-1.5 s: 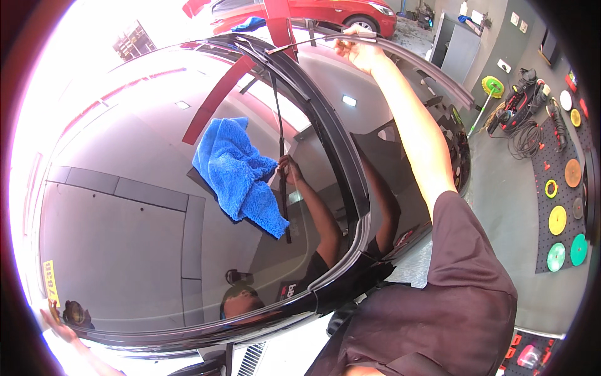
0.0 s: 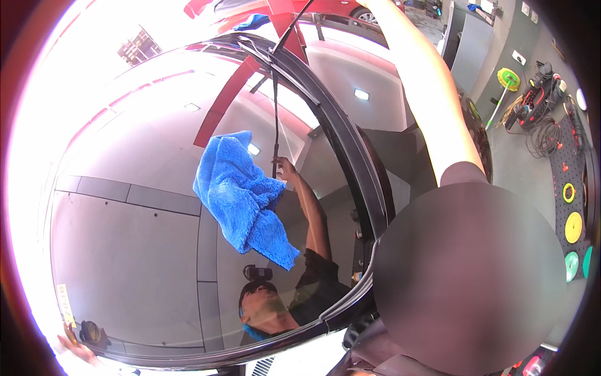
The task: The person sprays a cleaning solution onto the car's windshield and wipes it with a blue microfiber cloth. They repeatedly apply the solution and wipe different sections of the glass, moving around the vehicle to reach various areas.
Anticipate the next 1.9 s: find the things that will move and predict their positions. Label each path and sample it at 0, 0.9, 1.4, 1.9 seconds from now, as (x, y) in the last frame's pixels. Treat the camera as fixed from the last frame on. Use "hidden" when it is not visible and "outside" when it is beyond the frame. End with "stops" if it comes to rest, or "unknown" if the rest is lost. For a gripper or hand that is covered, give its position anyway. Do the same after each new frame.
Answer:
black windshield wiper: (302, 12) outside outside outside

